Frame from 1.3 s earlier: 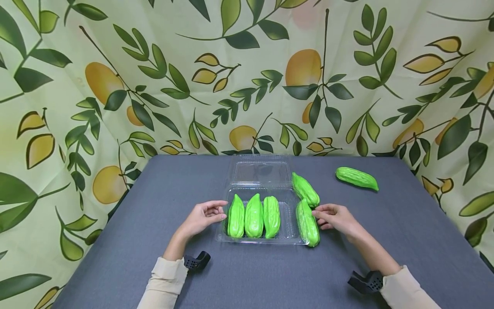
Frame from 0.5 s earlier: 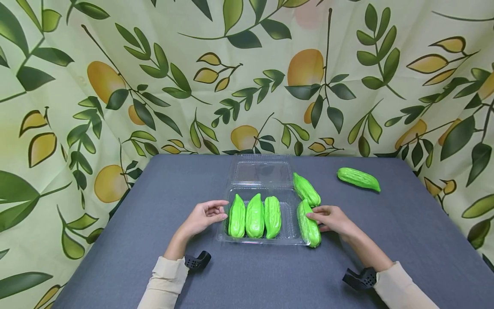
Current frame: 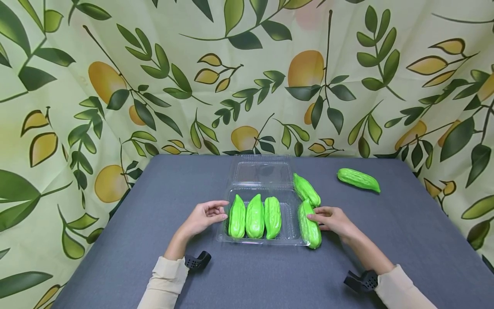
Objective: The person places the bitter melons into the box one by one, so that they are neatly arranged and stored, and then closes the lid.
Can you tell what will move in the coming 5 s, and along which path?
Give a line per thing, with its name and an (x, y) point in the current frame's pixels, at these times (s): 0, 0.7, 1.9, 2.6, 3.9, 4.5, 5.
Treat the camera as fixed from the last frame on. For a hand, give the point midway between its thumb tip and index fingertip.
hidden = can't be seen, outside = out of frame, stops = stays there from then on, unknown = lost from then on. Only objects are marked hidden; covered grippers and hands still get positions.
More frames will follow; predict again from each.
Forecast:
green bitter melon: (310, 225) (315, 222) (317, 217) (313, 213) (295, 211) (291, 213) (290, 215)
right hand: (315, 216) (321, 213) (324, 207) (320, 203) (302, 201) (296, 204) (295, 209)

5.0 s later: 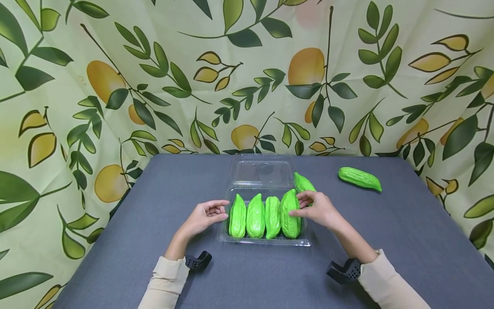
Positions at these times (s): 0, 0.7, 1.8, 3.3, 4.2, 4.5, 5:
green bitter melon: (305, 185) (305, 185) (305, 185) (307, 191) (312, 193) (316, 192) (320, 190)
right hand: (295, 208) (298, 203) (321, 188) (311, 187) (316, 189) (321, 187) (326, 184)

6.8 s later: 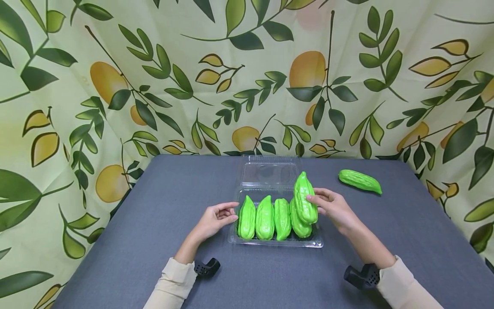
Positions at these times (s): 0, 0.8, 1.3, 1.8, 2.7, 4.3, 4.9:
green bitter melon: (305, 199) (292, 204) (286, 207) (280, 212) (267, 214) (258, 214) (256, 214)
right hand: (313, 194) (300, 199) (294, 201) (286, 204) (273, 209) (263, 207) (263, 207)

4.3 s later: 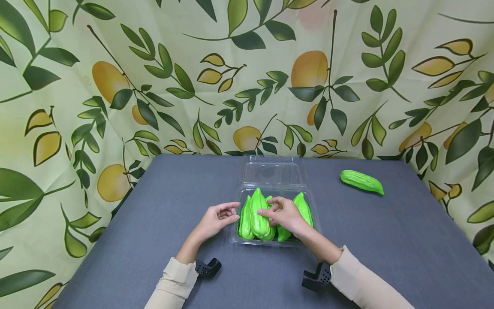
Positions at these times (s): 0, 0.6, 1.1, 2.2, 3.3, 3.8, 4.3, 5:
right hand: (265, 207) (264, 207) (271, 206) (299, 193) (322, 183) (335, 178) (344, 176) (361, 174)

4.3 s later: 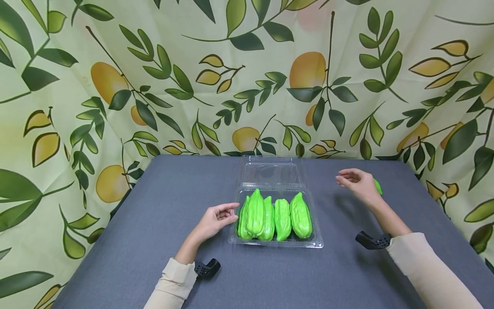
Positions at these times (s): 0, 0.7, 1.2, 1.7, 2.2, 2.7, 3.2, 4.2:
green bitter melon: (377, 185) (377, 185) (377, 185) (377, 185) (377, 185) (359, 180) stops
right hand: (342, 176) (359, 174) (370, 173) (375, 175) (375, 176) (374, 179) (372, 180) (370, 182)

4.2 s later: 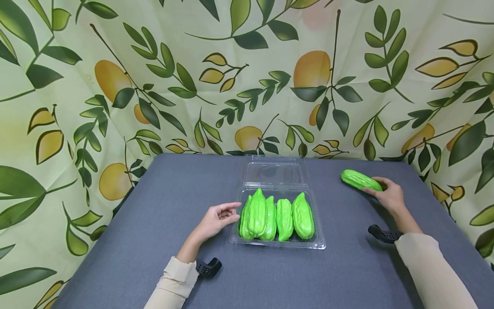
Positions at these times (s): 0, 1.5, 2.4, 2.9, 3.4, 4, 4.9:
green bitter melon: (361, 182) (348, 184) (341, 193) (335, 195) (330, 197) (324, 198) (309, 204)
right hand: (374, 183) (360, 186) (351, 195) (345, 199) (341, 201) (333, 203) (316, 207)

